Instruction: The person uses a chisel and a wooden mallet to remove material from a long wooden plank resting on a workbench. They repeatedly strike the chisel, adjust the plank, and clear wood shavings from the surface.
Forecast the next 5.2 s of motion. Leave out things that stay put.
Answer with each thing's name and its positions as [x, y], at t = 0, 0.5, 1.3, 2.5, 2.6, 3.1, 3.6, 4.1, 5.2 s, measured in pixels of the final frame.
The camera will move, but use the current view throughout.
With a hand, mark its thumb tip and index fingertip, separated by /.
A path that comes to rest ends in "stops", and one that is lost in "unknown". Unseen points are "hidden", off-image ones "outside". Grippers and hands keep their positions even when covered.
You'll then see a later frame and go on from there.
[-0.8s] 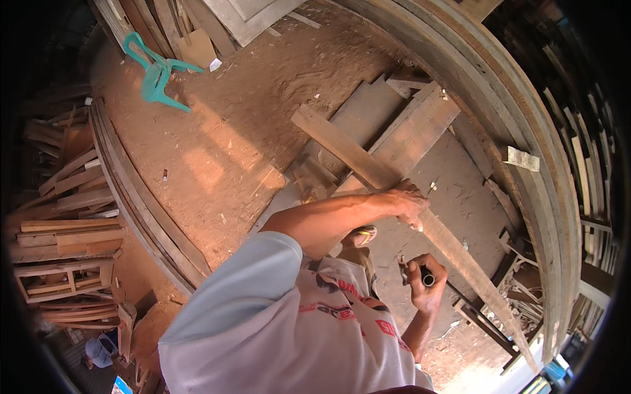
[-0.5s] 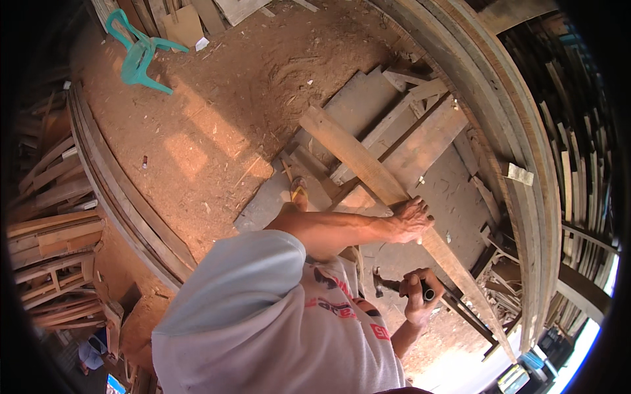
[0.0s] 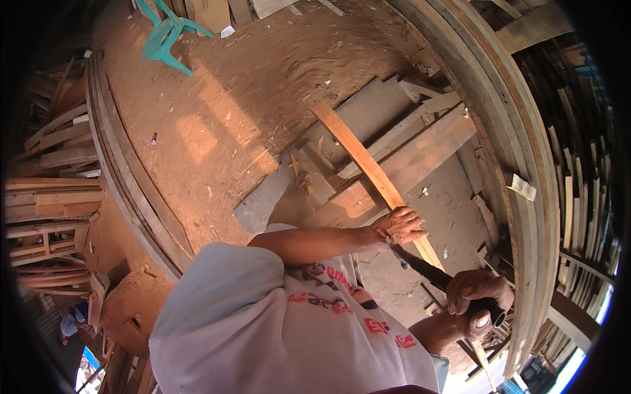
long wooden plank: [427, 251] [411, 229] [405, 216] [432, 249] [432, 249] [460, 309] [467, 337] [472, 340] [468, 333]
claw hammer with black pipe handle: [442, 281] [323, 74] [247, 55] [457, 282] [456, 303] [413, 358] [392, 373] [411, 368] [445, 358]
left hand: [409, 240]/[424, 233] [395, 218]/[409, 181] [396, 187]/[393, 185] [372, 210]/[387, 199] [379, 228]/[391, 222] [405, 273]/[432, 265] [430, 299]/[455, 292] [445, 300]/[457, 288] [453, 263]/[471, 244]
right hand: [477, 324]/[473, 291] [328, 1]/[341, 34] [217, 10]/[238, 19] [505, 341]/[503, 324] [493, 358]/[492, 343] [411, 350]/[407, 352] [397, 366]/[391, 365] [415, 365]/[411, 364] [448, 355]/[446, 353]

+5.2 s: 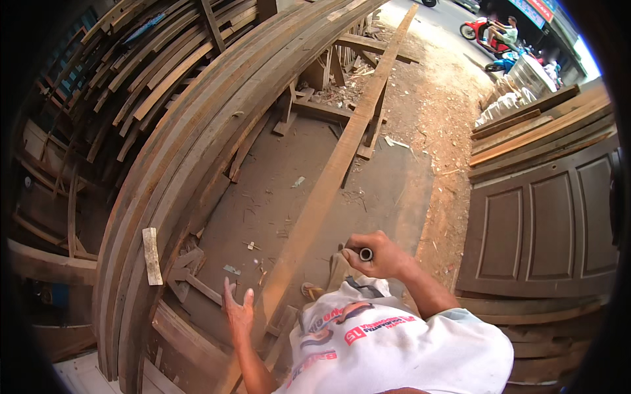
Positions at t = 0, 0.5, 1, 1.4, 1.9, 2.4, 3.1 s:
long wooden plank: [320, 202] [362, 117] [351, 123] [336, 138] [339, 126] stops
claw hammer with black pipe handle: [358, 252] [411, 174] [403, 151] [402, 128] [384, 54] [379, 49] [377, 47]
left hand: [249, 296]/[224, 282] [353, 160]/[322, 137] [339, 187]/[322, 168] [296, 261]/[279, 239] [310, 227]/[286, 205] [309, 226]/[288, 214] [309, 227]/[290, 216]
right hand: [346, 259]/[350, 254] [397, 168]/[401, 175] [387, 148]/[393, 154] [403, 106]/[401, 119] [390, 19]/[388, 27] [381, 8]/[383, 16] [373, 16]/[376, 23]

